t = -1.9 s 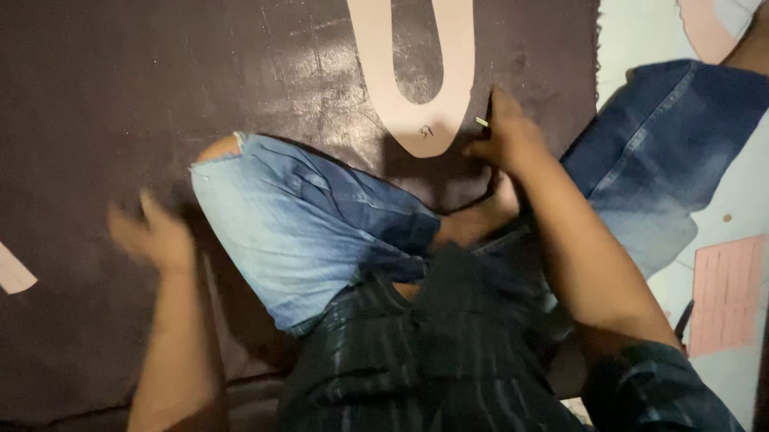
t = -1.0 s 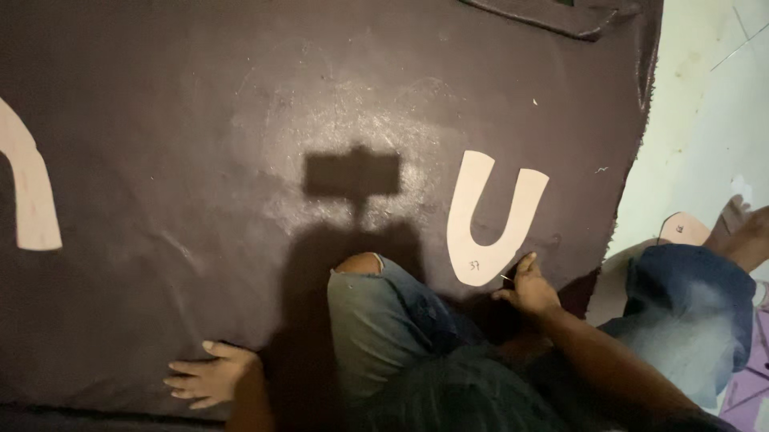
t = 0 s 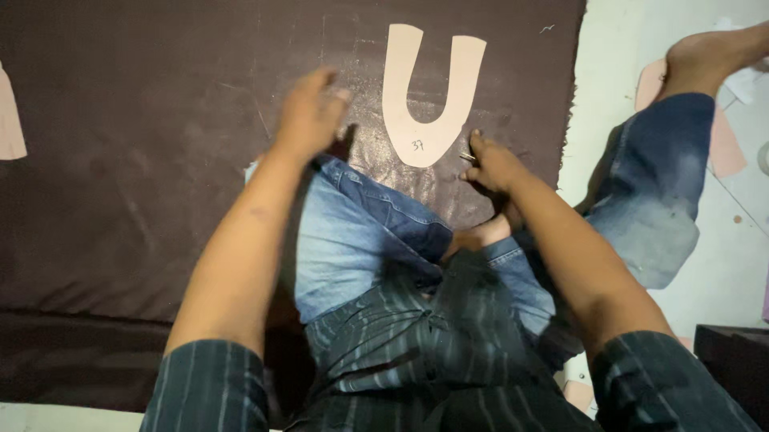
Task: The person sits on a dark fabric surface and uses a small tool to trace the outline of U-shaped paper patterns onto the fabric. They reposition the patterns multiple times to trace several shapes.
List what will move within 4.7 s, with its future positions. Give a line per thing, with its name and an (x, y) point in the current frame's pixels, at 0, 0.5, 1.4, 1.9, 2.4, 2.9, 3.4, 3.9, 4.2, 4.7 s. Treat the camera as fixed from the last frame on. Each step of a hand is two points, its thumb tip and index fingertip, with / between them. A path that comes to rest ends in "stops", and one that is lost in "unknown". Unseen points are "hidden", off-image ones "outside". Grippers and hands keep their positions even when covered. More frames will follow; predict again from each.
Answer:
U-shaped pink paper pattern marked 37: (421, 136) (421, 136) (423, 142) (422, 139) (423, 138) (423, 137) (422, 138) (403, 80) stops
small thin tracing tool: (469, 157) (494, 129) (486, 115) (484, 111) (486, 107) (484, 107) (484, 109) (484, 102) (431, 93) (399, 98)
left hand: (345, 92)/(332, 65) (373, 111)/(366, 82) (375, 117)/(382, 97) (358, 125)/(385, 95) (366, 121)/(387, 96) (370, 123)/(386, 95) (389, 133)/(383, 92) (415, 141)/(398, 113) (427, 144)/(402, 117) (447, 162)/(438, 156)
right hand: (453, 172)/(467, 118) (481, 133)/(487, 116) (469, 129)/(478, 92) (458, 134)/(474, 84) (463, 136)/(479, 89) (466, 131)/(478, 88) (472, 130)/(478, 89) (475, 111)/(477, 101) (431, 79)/(430, 83) (400, 101)/(401, 99)

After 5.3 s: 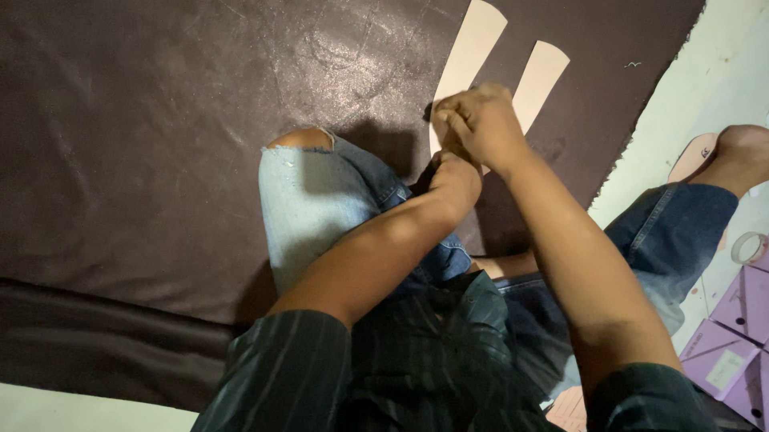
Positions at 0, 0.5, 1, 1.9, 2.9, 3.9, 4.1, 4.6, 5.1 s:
small thin tracing tool: (439, 113) (440, 103) (442, 98) (472, 25) outside (495, 4) (510, 10) (513, 16) (488, 63)
left hand: (471, 176)/(464, 155) (477, 173)/(469, 141) (475, 157)/(462, 145) (474, 123)/(465, 89) (470, 121)/(462, 72) (466, 125)/(460, 69) (465, 125)/(459, 68) (463, 115)/(460, 66) (465, 81)/(464, 73)
right hand: (443, 120)/(443, 116) (446, 114)/(445, 108) (450, 96)/(449, 93) (475, 26)/(477, 28) outside (500, 7)/(499, 3) (514, 11)/(516, 9) (522, 17)/(524, 16) (497, 66)/(496, 61)

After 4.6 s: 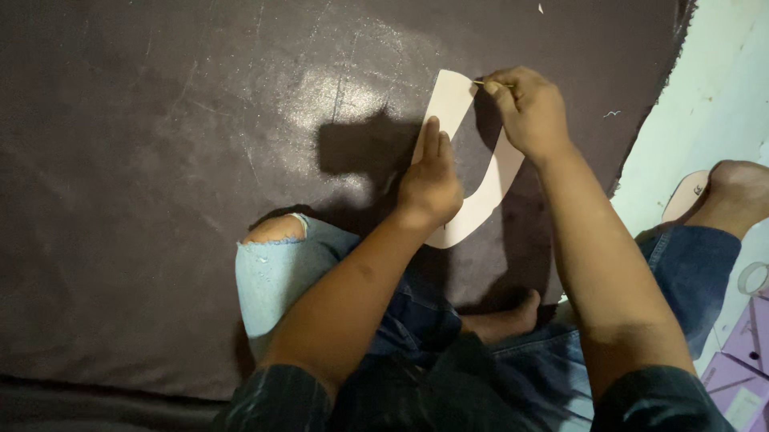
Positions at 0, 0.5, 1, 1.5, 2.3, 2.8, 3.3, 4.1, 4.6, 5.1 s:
small thin tracing tool: (483, 83) (462, 130) (485, 90) (464, 130) (467, 203) (475, 200) (496, 187) (448, 168) (507, 156) (517, 132)
left hand: (443, 178)/(436, 128) (443, 142)/(443, 130) (441, 130)/(440, 125) (441, 121)/(438, 122) (444, 121)/(439, 112) (449, 123)/(436, 112) (450, 125)/(439, 116) (451, 122)/(441, 115) (451, 127)/(440, 119) (448, 129)/(435, 119)
right hand: (492, 85)/(494, 82) (471, 133)/(469, 127) (491, 92)/(493, 89) (467, 139)/(467, 135) (474, 207)/(475, 204) (483, 204)/(484, 201) (502, 183)/(505, 182) (457, 177)/(454, 172) (512, 157)/(512, 156) (520, 135)/(520, 133)

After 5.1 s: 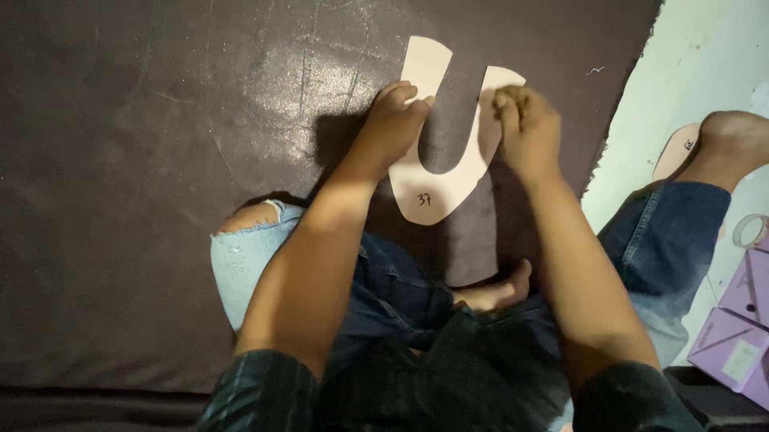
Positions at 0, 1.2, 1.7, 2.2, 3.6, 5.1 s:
small thin tracing tool: (497, 97) (515, 63) (506, 65) (529, 76) (494, 167) (484, 177)
left hand: (426, 100)/(413, 91) (426, 103)/(413, 93) (425, 102)/(410, 93) (425, 103)/(411, 93) (427, 107)/(411, 92) (409, 190)/(409, 122)
right hand: (501, 100)/(501, 98) (511, 60)/(508, 62) (514, 70)/(513, 67) (535, 71)/(536, 70) (507, 165)/(507, 163) (487, 184)/(485, 179)

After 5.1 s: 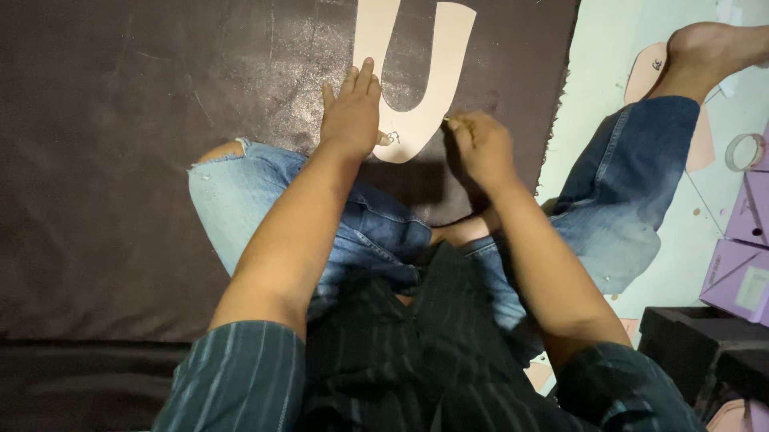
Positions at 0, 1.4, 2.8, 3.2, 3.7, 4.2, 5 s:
small thin tracing tool: (449, 119) (416, 156) (376, 140) (377, 141) (447, 119) (378, 142) (361, 107)
left hand: (382, 144)/(375, 78) (373, 134)/(380, 78) (366, 122)/(379, 82) (369, 122)/(381, 82) (376, 120)/(382, 76) (426, 153)/(424, 123) (428, 174)/(423, 171)
right hand: (452, 125)/(451, 122) (426, 154)/(425, 151) (388, 145)/(386, 140) (387, 144)/(385, 140) (453, 121)/(452, 117) (387, 138)/(383, 133) (375, 115)/(370, 110)

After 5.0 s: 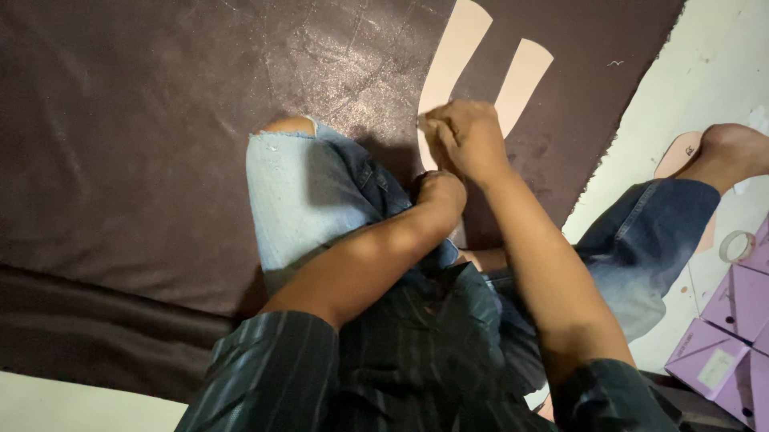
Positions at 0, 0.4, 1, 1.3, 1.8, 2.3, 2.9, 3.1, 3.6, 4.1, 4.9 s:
U-shaped pink paper pattern marked 37: (433, 154) (433, 154) (433, 154) (433, 154) (433, 154) (466, 139) (495, 78) (553, 36) (564, 6) (557, 16) (560, 19)
small thin tracing tool: (424, 119) (429, 168) (478, 147) (469, 177) (525, 131) (488, 152) (525, 132) (537, 125) (566, 109) stops
left hand: (453, 195)/(448, 190) (452, 195)/(447, 190) (448, 175)/(442, 166) (444, 153)/(447, 147) (440, 151)/(451, 134) (428, 109)/(416, 89) (433, 71)/(436, 65) (436, 79)/(437, 55) (447, 106)/(450, 82) (436, 98)/(455, 79) (448, 107)/(458, 84)
right hand: (436, 131)/(432, 124) (437, 166)/(437, 160) (486, 154)/(484, 150) (480, 179)/(478, 174) (532, 136)/(530, 136) (487, 164)/(486, 150) (527, 160)/(505, 158) (539, 135)/(538, 126) (547, 108)/(555, 104) stops

